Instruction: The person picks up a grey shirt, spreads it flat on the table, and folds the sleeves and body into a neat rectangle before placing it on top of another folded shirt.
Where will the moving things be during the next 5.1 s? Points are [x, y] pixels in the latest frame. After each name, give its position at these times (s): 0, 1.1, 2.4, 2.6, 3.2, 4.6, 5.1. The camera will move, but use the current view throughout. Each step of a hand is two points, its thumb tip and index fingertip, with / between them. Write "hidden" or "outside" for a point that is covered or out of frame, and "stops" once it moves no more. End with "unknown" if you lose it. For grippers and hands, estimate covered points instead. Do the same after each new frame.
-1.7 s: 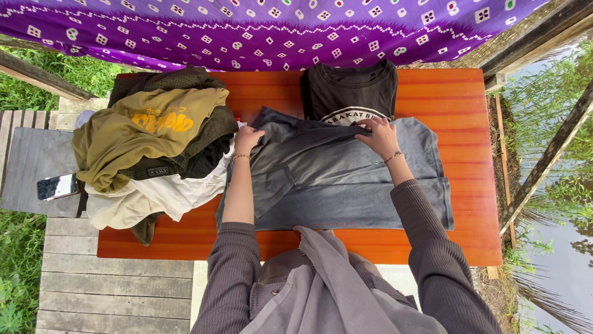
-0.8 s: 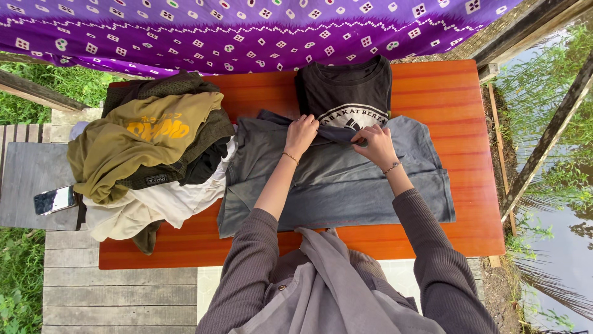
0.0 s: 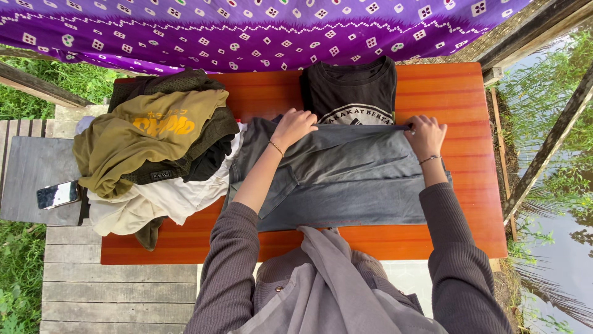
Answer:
grey T-shirt: [339, 176] [337, 177] [335, 189] stops
left hand: [317, 129]/[311, 123] [252, 135]/[250, 125] [240, 177]/[234, 174] [226, 178]/[226, 178] [233, 158]/[232, 168] [226, 165]/[227, 166] [245, 182]/[229, 176]
right hand: [406, 130]/[409, 125] [439, 136]/[444, 138] [436, 167]/[440, 162] [439, 173]/[441, 162] [436, 153]/[433, 160] [436, 154]/[443, 145] [413, 163]/[430, 154]

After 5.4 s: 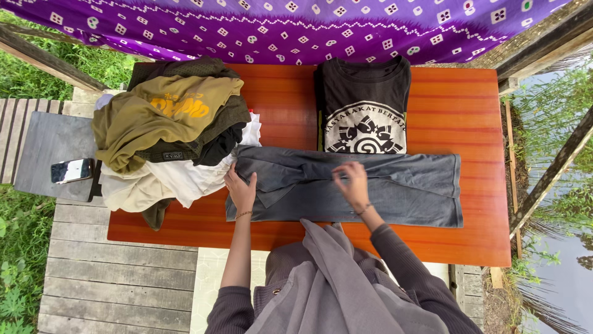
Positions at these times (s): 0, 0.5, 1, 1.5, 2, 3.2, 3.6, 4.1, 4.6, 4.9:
grey T-shirt: [344, 187] [345, 187] [350, 188] stops
left hand: [255, 173]/[236, 163] [255, 177]/[249, 179] [260, 184]/[257, 182] [277, 185]/[267, 179] [264, 161]/[266, 163] [265, 179]/[263, 170] [273, 175]/[272, 166] [266, 191]/[257, 183] [252, 153]/[247, 154] [246, 140]/[242, 143]
right hand: [336, 175]/[336, 171] [284, 208]/[274, 196] [300, 194]/[295, 193] [303, 193]/[308, 181] [321, 174]/[320, 172] [317, 188]/[317, 183] [314, 185]/[314, 182] [317, 194]/[315, 189] stops

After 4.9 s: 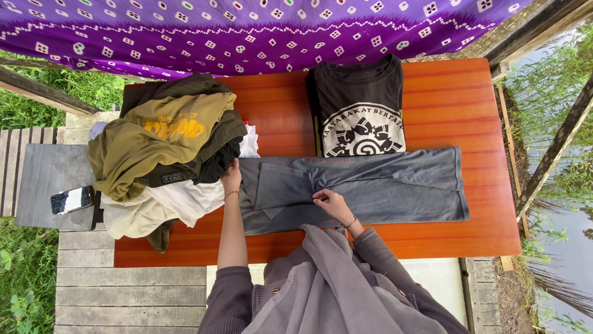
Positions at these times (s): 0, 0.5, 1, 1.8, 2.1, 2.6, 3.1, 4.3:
left hand: [238, 152]/[235, 155] [287, 189]/[285, 184] [321, 187]/[321, 183] [313, 186]/[314, 185] [312, 187]/[313, 186] [312, 189]/[313, 187] [312, 189]/[314, 187] [380, 197]/[381, 190]
right hand: [316, 200]/[315, 197] [358, 182]/[354, 183] [381, 177]/[378, 180] [415, 173]/[406, 180] [425, 176]/[415, 180] [449, 175]/[467, 179] [462, 173]/[464, 169] [446, 134]/[462, 131]

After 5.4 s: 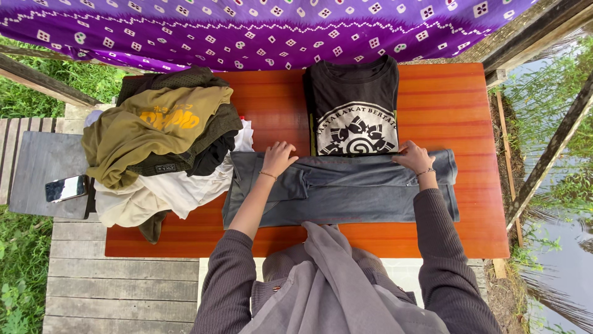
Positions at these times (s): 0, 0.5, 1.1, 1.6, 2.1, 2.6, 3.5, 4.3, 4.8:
grey T-shirt: [341, 189] [339, 189] [337, 189] [336, 189] [338, 190] [336, 190] [326, 190] stops
left hand: [296, 158]/[292, 151] [308, 173]/[306, 169] [323, 193]/[322, 173] [321, 199]/[323, 182] [319, 200]/[321, 186] [319, 197]/[320, 185] [319, 196]/[318, 193] stops
right hand: [393, 158]/[400, 151] [439, 162]/[456, 160] [451, 175]/[460, 182] [446, 155]/[451, 163] [451, 156]/[459, 162] [441, 171]/[440, 187] [406, 181]/[417, 177] [404, 170]/[417, 151] [403, 172]/[419, 154]

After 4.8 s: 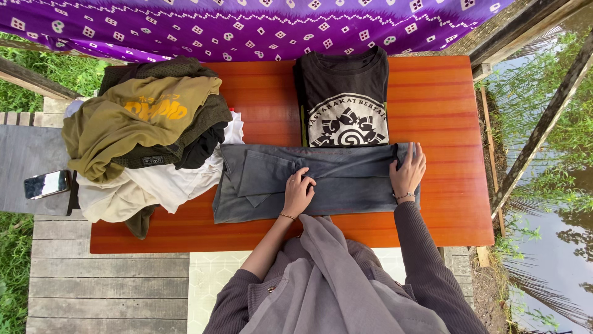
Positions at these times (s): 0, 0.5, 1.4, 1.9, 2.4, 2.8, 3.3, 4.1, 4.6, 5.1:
left hand: [312, 187]/[312, 185] [253, 165]/[249, 158] [227, 150]/[221, 147] [246, 185]/[241, 188] [243, 176]/[239, 172] [252, 164]/[258, 152] [247, 180]/[239, 176] [271, 175]/[266, 165] [322, 171]/[319, 165] [322, 166]/[318, 165]
right hand: [397, 163]/[412, 144] [386, 173]/[408, 154] [363, 180]/[382, 165] [294, 193]/[300, 183] [297, 192]/[300, 186] [296, 184]/[294, 173] [296, 191]/[294, 181] [310, 186]/[310, 181] [366, 172]/[368, 168] [368, 176]/[371, 175]

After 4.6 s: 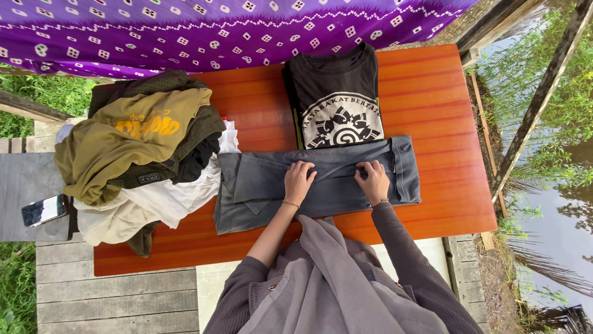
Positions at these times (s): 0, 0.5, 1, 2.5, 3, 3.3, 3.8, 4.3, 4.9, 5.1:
grey T-shirt: [318, 183] [315, 182] [314, 182] [295, 185] [289, 186] [282, 188] [273, 189] stops
left hand: [315, 172]/[312, 167] [314, 168]/[310, 167] [306, 154]/[303, 155] [339, 193]/[333, 177] [323, 199]/[322, 180] [298, 205]/[297, 186] [253, 213]/[248, 210] [234, 218]/[235, 212] [238, 183]/[231, 179] [239, 178]/[232, 171]
right hand: [358, 170]/[359, 166] [360, 174]/[363, 173] [369, 175]/[369, 172] [332, 163]/[340, 149] [326, 147]/[333, 143] [298, 140]/[298, 142] [256, 164]/[259, 159] [237, 166]/[232, 154] [283, 160]/[284, 149] [308, 157]/[306, 150]

